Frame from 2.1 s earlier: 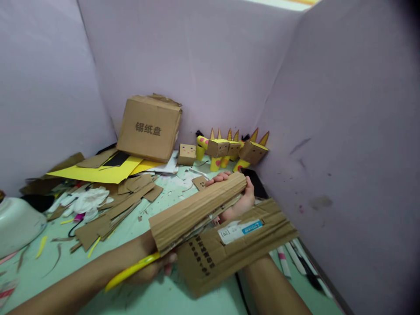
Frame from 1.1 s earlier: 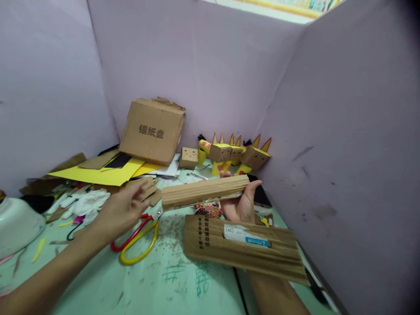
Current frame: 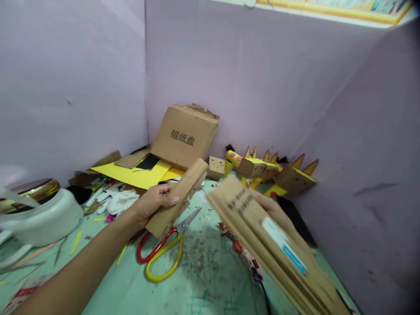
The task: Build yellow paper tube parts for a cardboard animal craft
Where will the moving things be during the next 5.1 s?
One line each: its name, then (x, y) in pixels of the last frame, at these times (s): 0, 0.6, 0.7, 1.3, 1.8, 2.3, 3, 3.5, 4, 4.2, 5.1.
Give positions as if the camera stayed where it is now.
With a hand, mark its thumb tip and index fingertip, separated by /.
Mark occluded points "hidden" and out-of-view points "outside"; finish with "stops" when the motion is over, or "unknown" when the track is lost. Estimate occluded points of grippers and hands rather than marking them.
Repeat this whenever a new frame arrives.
folded cardboard tube: (178, 198) (189, 208) (198, 229) (215, 263) (189, 228) (202, 243) (210, 238) (211, 239) (212, 238) (211, 239) (209, 233)
flat cardboard piece with blue-white label: (276, 245) (204, 192) stops
floral patterned glue gun: (241, 249) (241, 249) (241, 249) (241, 249) (250, 239) (302, 257) (294, 256) (292, 257) (291, 256) (291, 258) (274, 269)
left hand: (182, 200)/(184, 194) (189, 205)/(195, 204) (201, 224)/(206, 223) (204, 292)/(206, 245) (193, 239)/(185, 214) (199, 258)/(195, 228) (195, 265)/(196, 231) (198, 268)/(199, 233) (197, 267)/(198, 231) (198, 266)/(199, 231) (197, 261)/(195, 227)
right hand: (245, 195)/(241, 200) (227, 204)/(228, 195) (245, 222)/(244, 209) (267, 252)/(265, 250) (245, 253)/(247, 252) (283, 265)/(269, 253) (272, 262)/(262, 251) (270, 263)/(262, 259) (269, 264)/(262, 260) (268, 263)/(262, 259) (254, 274)/(245, 257)

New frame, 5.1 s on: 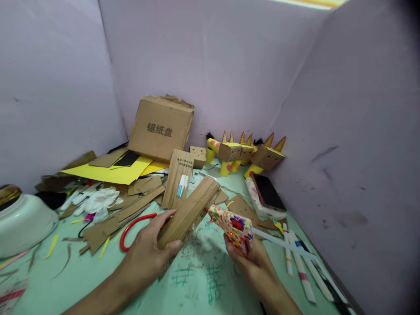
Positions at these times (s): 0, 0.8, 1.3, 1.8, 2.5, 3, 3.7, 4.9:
folded cardboard tube: (188, 214) (186, 211) (188, 214) (187, 213) (184, 209) (181, 205) (176, 197) (172, 199)
floral patterned glue gun: (233, 227) (220, 234) (232, 225) (226, 230) (214, 242) (209, 248) (199, 260) (198, 263)
left hand: (177, 239)/(175, 212) (175, 229)/(173, 207) (178, 232)/(175, 210) (176, 230)/(175, 209) (173, 223)/(173, 206) (170, 220)/(170, 202) (166, 213)/(164, 197) (163, 211)/(162, 196)
right hand: (227, 239)/(221, 228) (215, 250)/(210, 229) (225, 243)/(221, 235) (220, 248)/(215, 245) (211, 262)/(208, 247) (206, 270)/(204, 250) (195, 281)/(189, 262) (193, 286)/(188, 270)

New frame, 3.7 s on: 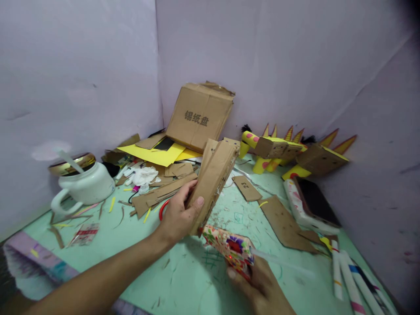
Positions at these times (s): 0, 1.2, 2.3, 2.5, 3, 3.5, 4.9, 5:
folded cardboard tube: (214, 184) (209, 185) (211, 206) (213, 212) (220, 227) (231, 252) (236, 242) (235, 240)
floral patterned glue gun: (231, 248) (229, 251) (278, 209) (275, 201) (262, 205) stops
left hand: (204, 197)/(201, 182) (201, 194)/(198, 181) (210, 204)/(209, 198) (212, 207)/(212, 201) (214, 223)/(221, 213) (221, 252)/(233, 236) (224, 251)/(234, 236) (222, 248)/(231, 233)
right hand: (229, 265)/(221, 247) (226, 270)/(219, 254) (273, 218)/(271, 219) (272, 204)/(272, 209) (268, 232)/(280, 192) (256, 269)/(244, 220) (288, 251)/(299, 217) (319, 249)/(334, 225)

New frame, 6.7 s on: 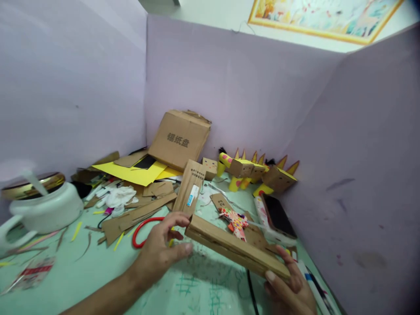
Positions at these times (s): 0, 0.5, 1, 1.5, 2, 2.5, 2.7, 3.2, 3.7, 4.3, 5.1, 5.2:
folded cardboard tube: (236, 249) (226, 254) (221, 252) (226, 259) (225, 259) (222, 255) (222, 257) (218, 251) (220, 267) (213, 259) stops
left hand: (191, 243)/(191, 228) (195, 247)/(196, 243) (193, 239)/(192, 233) (200, 254)/(199, 241) (201, 250)/(199, 244) (201, 250)/(197, 244) (200, 250)/(196, 242) (196, 247)/(191, 237) (199, 252)/(195, 241) stops
right hand: (268, 267)/(275, 249) (259, 268)/(266, 247) (258, 263)/(265, 247) (261, 266)/(271, 257) (260, 263)/(273, 262) (261, 263)/(274, 259) (264, 262)/(278, 263) (269, 265)/(281, 263) (270, 267)/(277, 247) (206, 264)/(204, 246) stops

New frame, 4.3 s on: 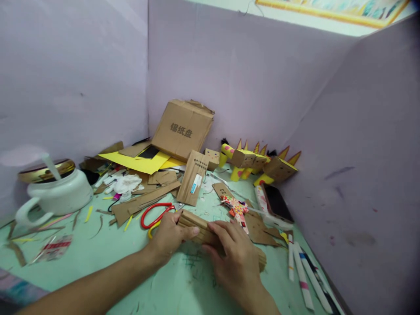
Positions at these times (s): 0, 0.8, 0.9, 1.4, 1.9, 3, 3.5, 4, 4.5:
folded cardboard tube: (217, 237) (218, 237) (218, 237) (219, 235) (216, 231) (212, 248) (209, 252) (215, 214) (224, 225)
left hand: (203, 232)/(202, 222) (204, 231)/(202, 222) (204, 231)/(202, 221) (203, 227)/(199, 221) (194, 235)/(199, 235) (184, 247)/(217, 243) (186, 255)/(217, 261) (190, 211)/(186, 202) (201, 226)/(198, 215)
right hand: (210, 242)/(208, 226) (212, 240)/(207, 227) (212, 240)/(207, 226) (211, 241)/(212, 220) (232, 263)/(232, 217) (212, 281)/(207, 240) (210, 275)/(208, 244) (267, 215)/(265, 211) (252, 246)/(252, 245)

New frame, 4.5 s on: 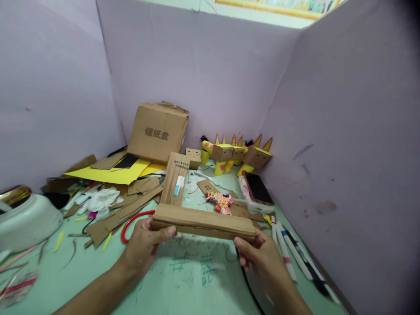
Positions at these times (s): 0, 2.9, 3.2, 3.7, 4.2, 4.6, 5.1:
folded cardboard tube: (204, 222) (233, 235) (200, 202) (196, 217) (194, 215) (192, 213) (190, 212)
left hand: (179, 228)/(177, 217) (159, 203)/(164, 200) (153, 207)/(153, 201) (170, 221)/(171, 218) (172, 220)/(170, 215) (170, 217)/(166, 214) (168, 216)/(165, 208)
right hand: (232, 237)/(235, 236) (258, 242)/(260, 254) (225, 205)/(229, 212) (221, 214)/(226, 217) (228, 207)/(230, 214) (232, 206)/(234, 216) (229, 208)/(234, 220)

